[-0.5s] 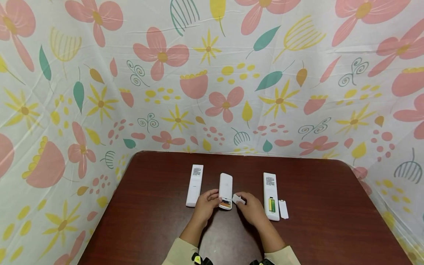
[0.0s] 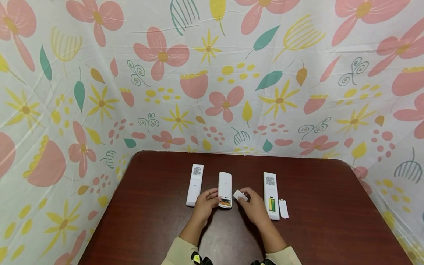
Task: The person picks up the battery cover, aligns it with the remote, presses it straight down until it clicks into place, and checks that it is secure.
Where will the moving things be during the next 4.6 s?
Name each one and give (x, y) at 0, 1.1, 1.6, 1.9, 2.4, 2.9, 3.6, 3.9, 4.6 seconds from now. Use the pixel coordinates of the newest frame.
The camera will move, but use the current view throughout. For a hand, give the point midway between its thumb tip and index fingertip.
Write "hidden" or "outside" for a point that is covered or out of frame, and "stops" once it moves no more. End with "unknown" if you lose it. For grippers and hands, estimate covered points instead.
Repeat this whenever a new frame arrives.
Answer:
short white remote: (225, 190) (221, 183) (219, 182) (217, 182) (217, 182) (216, 182) (217, 183) stops
short white battery cover: (240, 196) (240, 194) (237, 192) (235, 194) (231, 198) (229, 198) stops
right hand: (246, 195) (245, 194) (245, 191) (242, 193) (239, 194) stops

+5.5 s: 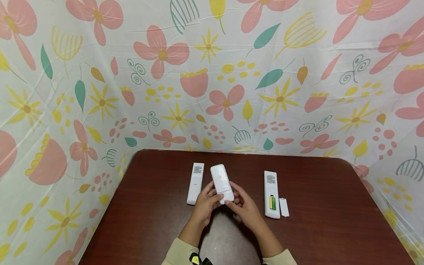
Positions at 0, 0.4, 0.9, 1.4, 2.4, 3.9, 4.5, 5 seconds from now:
right hand: (235, 192) (233, 194) (233, 194) (234, 194) (233, 195) (237, 190) (240, 185) (241, 184)

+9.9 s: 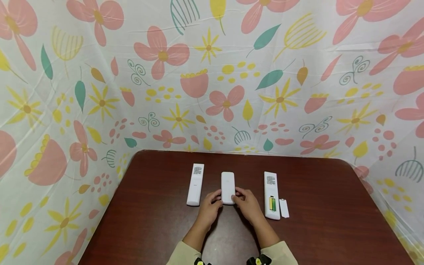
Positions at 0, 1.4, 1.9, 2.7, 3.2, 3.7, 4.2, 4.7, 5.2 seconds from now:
left hand: (229, 196) (233, 192) (239, 194) (249, 200) (254, 203) (257, 206) (261, 208) (266, 210) (270, 208)
right hand: (240, 192) (246, 191) (252, 190) (264, 191) (272, 192) (284, 193) (291, 198) stops

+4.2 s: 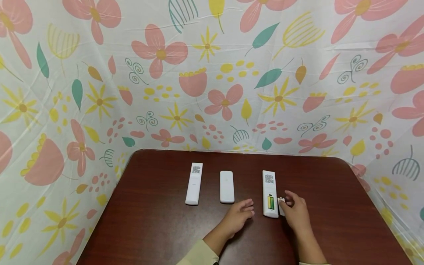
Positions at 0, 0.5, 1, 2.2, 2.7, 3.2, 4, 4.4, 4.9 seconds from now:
left hand: (260, 206) (265, 208) (268, 206) (271, 206) (270, 204) (271, 206) (269, 205) stops
right hand: (290, 196) (290, 200) (289, 200) (286, 200) (285, 201) (284, 202) (282, 202) stops

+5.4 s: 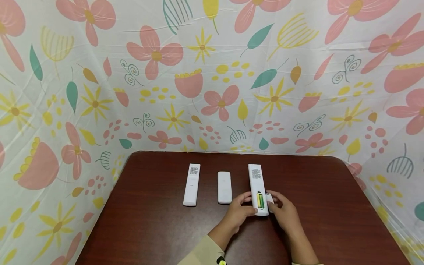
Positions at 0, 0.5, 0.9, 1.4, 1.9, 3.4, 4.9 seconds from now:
long white remote: (258, 190) (254, 188) (250, 186) (245, 185) (240, 184) stops
long white battery cover: (270, 201) (265, 199) (262, 198) (256, 197) (250, 198) (239, 194) (239, 196)
left hand: (262, 202) (258, 200) (254, 198) (248, 196) (244, 196) stops
right hand: (275, 197) (271, 195) (267, 194) (261, 192) (255, 192) (246, 188) (245, 189)

